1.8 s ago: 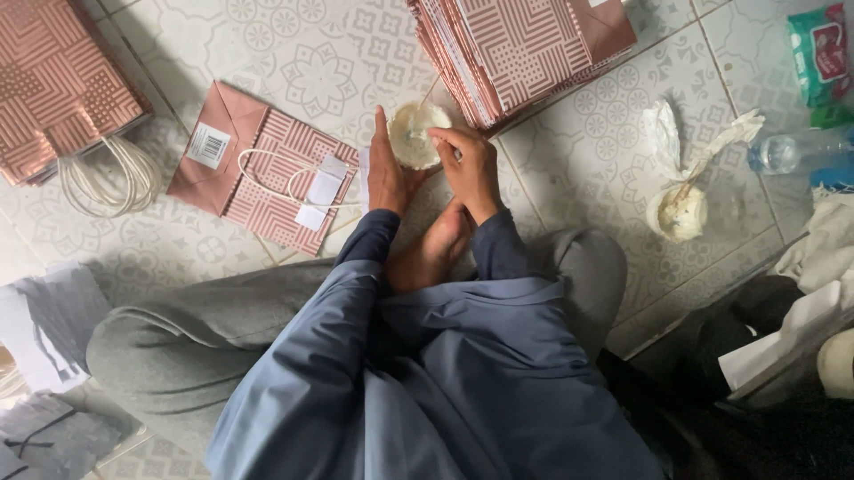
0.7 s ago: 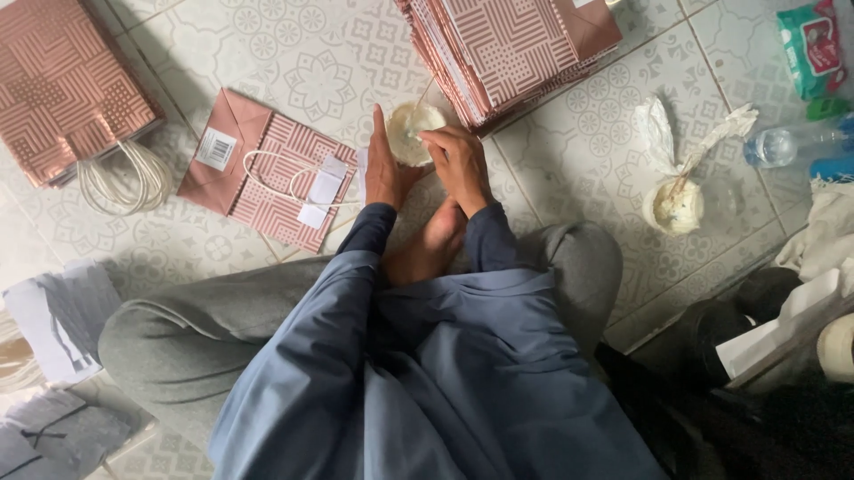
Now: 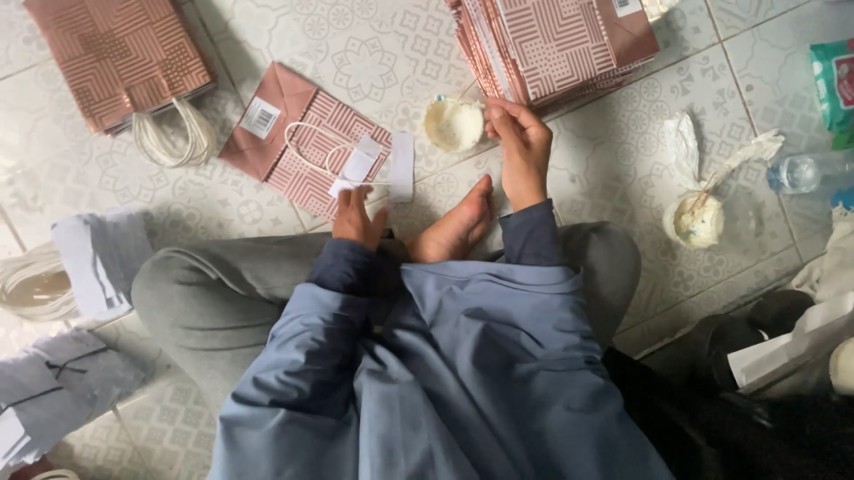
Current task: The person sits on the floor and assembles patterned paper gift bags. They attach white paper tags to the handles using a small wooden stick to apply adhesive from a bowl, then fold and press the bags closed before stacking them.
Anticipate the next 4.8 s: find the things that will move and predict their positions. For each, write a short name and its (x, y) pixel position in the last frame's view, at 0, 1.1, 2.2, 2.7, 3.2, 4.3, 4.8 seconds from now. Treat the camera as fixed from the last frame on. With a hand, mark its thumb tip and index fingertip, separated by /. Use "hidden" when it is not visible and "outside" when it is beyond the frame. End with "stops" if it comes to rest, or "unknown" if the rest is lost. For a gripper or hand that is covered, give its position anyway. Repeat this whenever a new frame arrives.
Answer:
white cord handle with paper tag: (390, 168) (381, 178) (383, 180) (376, 180) (376, 180) (370, 181) (368, 183)
small glue applicator stick: (467, 103) (425, 154) (437, 167) (433, 156) (434, 191) (414, 194) (417, 189)
left hand: (389, 211)/(370, 186) (362, 183)/(350, 150) (390, 196)/(381, 158) stops
right hand: (495, 110)/(492, 99) (450, 169)/(448, 159) (449, 174)/(445, 165) (451, 167)/(448, 164) (448, 203)/(444, 198) (430, 201)/(423, 200) (438, 197)/(429, 194)

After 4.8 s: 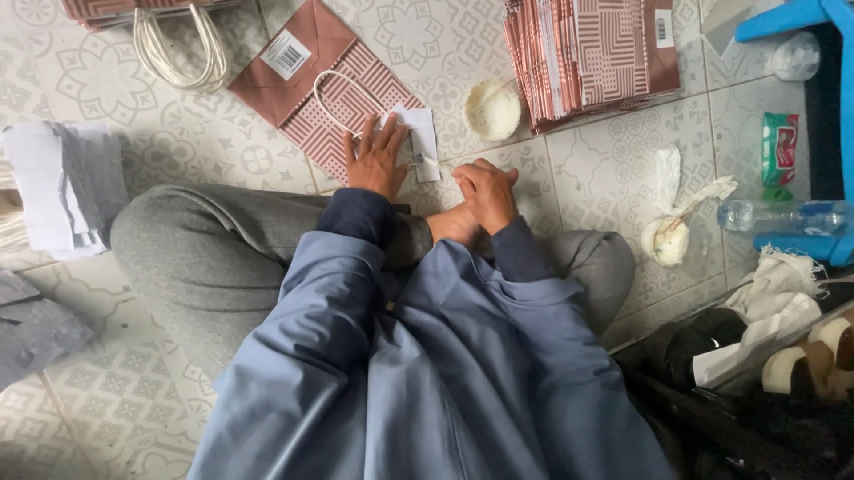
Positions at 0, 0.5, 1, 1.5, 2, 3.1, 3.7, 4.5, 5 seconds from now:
white cord handle with paper tag: (356, 107) (356, 107) (356, 107) (356, 107) (356, 107) (356, 107) (362, 117) (388, 136) (399, 142)
white cord handle with paper tag: (414, 149) (419, 148) (447, 153) stops
small glue applicator stick: (440, 167) (460, 142) (491, 116) (491, 116) (495, 115) (517, 109) (512, 119) (464, 142) (443, 147)
left hand: (404, 168)/(404, 126) (405, 170)/(405, 133) (439, 171)/(438, 122) (480, 143)/(463, 75) (477, 146)/(462, 78) (470, 159)/(456, 79) (347, 144)/(350, 122) (388, 167)/(384, 149) (395, 161)/(392, 154)
right hand: (460, 179)/(452, 174) (471, 160)/(470, 140) (503, 129)/(502, 127) (496, 125)/(499, 133) (501, 122)/(503, 131) (531, 125)/(530, 121) (524, 150)/(524, 135) (481, 163)/(479, 157) (455, 163)/(452, 153)

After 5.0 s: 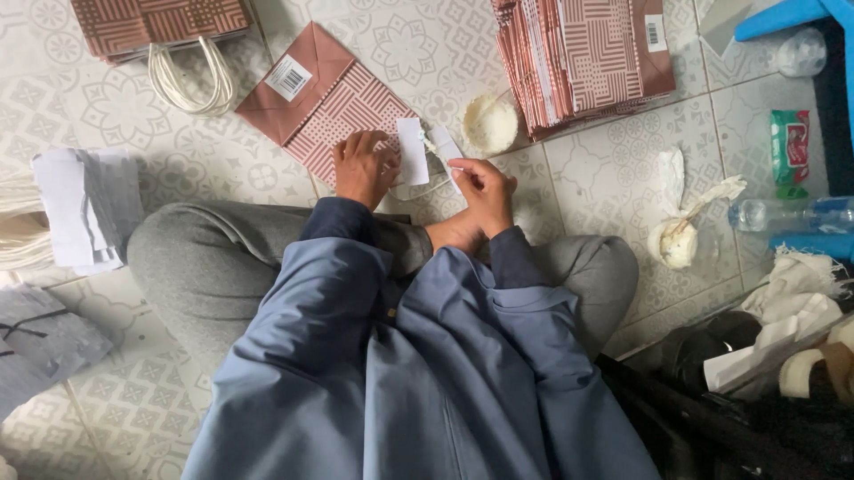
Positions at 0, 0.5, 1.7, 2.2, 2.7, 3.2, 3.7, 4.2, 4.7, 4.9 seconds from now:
small glue applicator stick: (439, 156) (430, 176) (429, 178) (427, 146) (430, 136) (429, 145) (429, 188) (427, 199) (427, 188) (431, 196)
left hand: (394, 172)/(391, 165) (397, 181)/(386, 144) stops
right hand: (451, 171)/(448, 162) (447, 191)/(440, 184) (437, 170)/(440, 171) (439, 162)/(438, 158) (440, 151)/(437, 147) (439, 160)/(441, 161) (448, 200)/(450, 200) (437, 215)/(431, 187) (438, 202)/(436, 194) (445, 206)/(445, 195)

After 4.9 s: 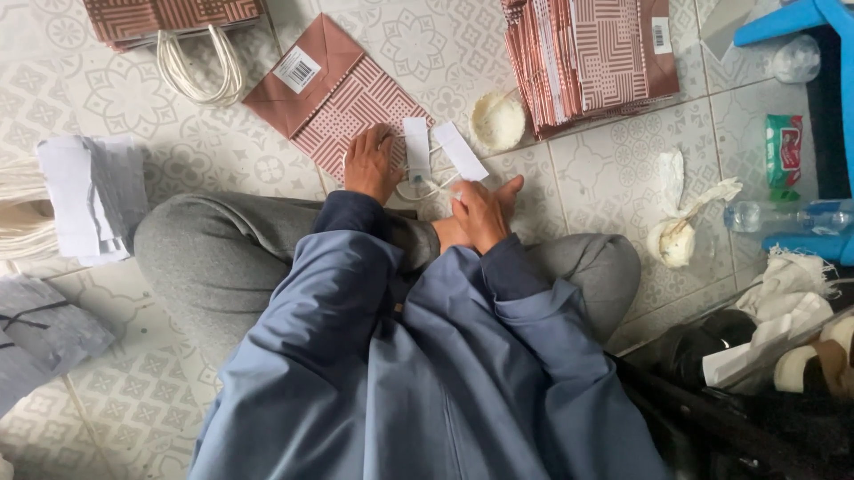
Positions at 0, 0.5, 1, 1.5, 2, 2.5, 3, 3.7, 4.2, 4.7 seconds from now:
white cord handle with paper tag: (403, 152) (402, 152) (403, 152) (400, 151) (401, 151) (417, 143) (459, 166) (594, 124) (576, 118) (445, 147)
white cord handle with paper tag: (448, 157) (448, 157) (448, 157) (448, 157) (448, 157) (448, 157) (448, 157) (422, 148) (431, 34) (428, 41)
small glue applicator stick: (438, 188) (440, 180) (438, 155) (436, 185) (457, 173) (503, 131) stops
left hand: (403, 175)/(391, 140) (402, 174)/(391, 139) (402, 172)/(392, 138) (399, 173)/(389, 138) (400, 174)/(388, 136) (415, 163)/(401, 117) (457, 189)/(430, 147) (376, 157)/(372, 155) (404, 74)/(379, 36) (371, 168)/(364, 128)
right hand: (452, 198)/(452, 187) (462, 195)/(463, 191) (451, 168)/(452, 169) (448, 194)/(447, 191) (464, 184)/(462, 174) (515, 137)/(521, 127) (449, 208)/(448, 147) (611, 142)/(586, 98) (588, 140)/(562, 98) (473, 174)/(465, 153)

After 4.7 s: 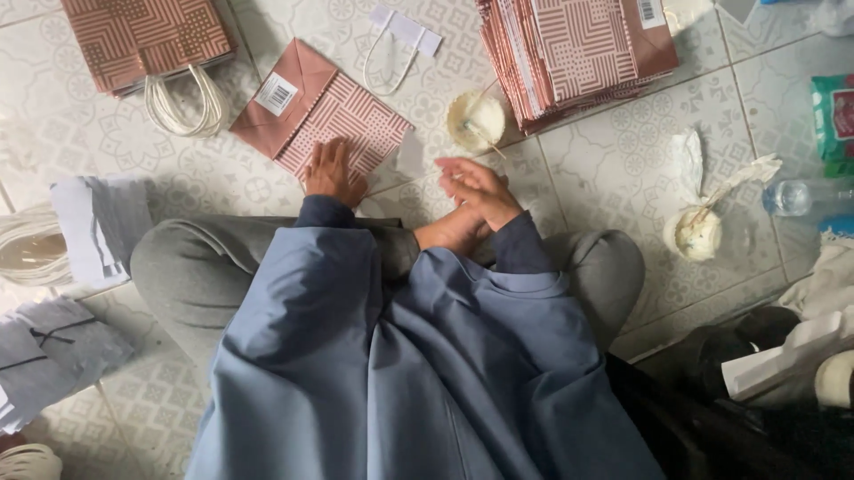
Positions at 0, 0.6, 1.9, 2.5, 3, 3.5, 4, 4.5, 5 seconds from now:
white cord handle with paper tag: (414, 157) (393, 168) (385, 175) (387, 177) (387, 177) (387, 178) (394, 186) (395, 184) (408, 194)
left hand: (361, 182)/(350, 144) (352, 166)/(352, 160) (362, 173)/(360, 173) (362, 178)/(361, 175) (363, 178)/(362, 177) (362, 178)/(361, 178) (373, 185)/(373, 161) (396, 156)/(401, 127) (397, 160)/(398, 121)
right hand: (443, 182)/(438, 161) (400, 189)/(412, 154) (387, 194)/(398, 160) (387, 194)/(398, 161) (386, 196)/(398, 161) (388, 198)/(398, 163) (387, 195)/(398, 163) (389, 201)/(398, 163) (408, 135)/(394, 105)

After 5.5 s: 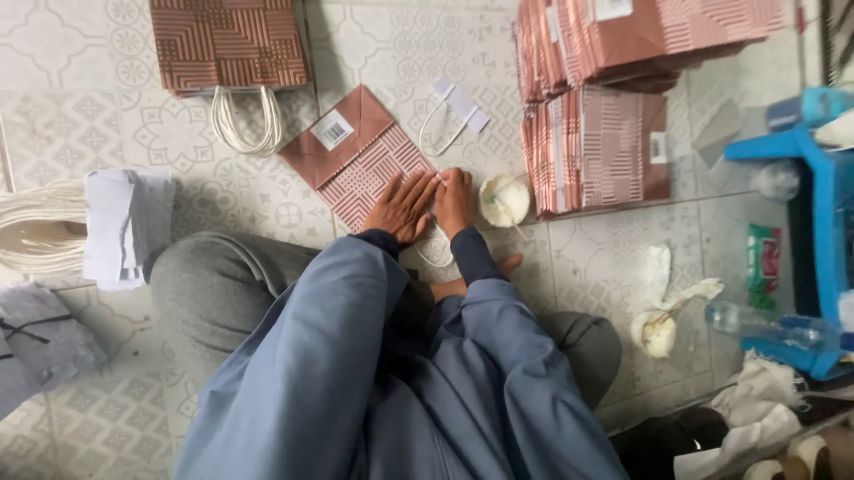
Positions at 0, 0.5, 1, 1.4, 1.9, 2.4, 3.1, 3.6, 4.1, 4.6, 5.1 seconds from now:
rose-gold patterned paper bag: (360, 163) (360, 156) (372, 158) (368, 164) (378, 147) (381, 141) stops
white cord handle with paper tag: (434, 248) (429, 268) (421, 271) (417, 252) (431, 231) (433, 201) (426, 199) (428, 201) (430, 209) stops
white cord handle with paper tag: (450, 117) (450, 117) (450, 117) (451, 113) (536, 162) (453, 269) (421, 223) (421, 222) (423, 233) (422, 240) (423, 240)
left hand: (430, 216)/(438, 181) (395, 200)/(379, 163) (359, 210)/(342, 178) (347, 206)/(323, 176) (402, 225)/(416, 208) (398, 201)/(407, 181) (395, 200)/(403, 181) (397, 202)/(405, 183) (399, 207)/(406, 186) (397, 215)/(402, 187) (397, 214)/(402, 185)
right hand: (442, 183)/(445, 178) (430, 208)/(426, 201) (391, 239)/(383, 220) (413, 118)/(423, 109) (547, 197)/(549, 191) (479, 283)/(478, 266) (447, 229)/(439, 210) (446, 238)/(438, 215) stops

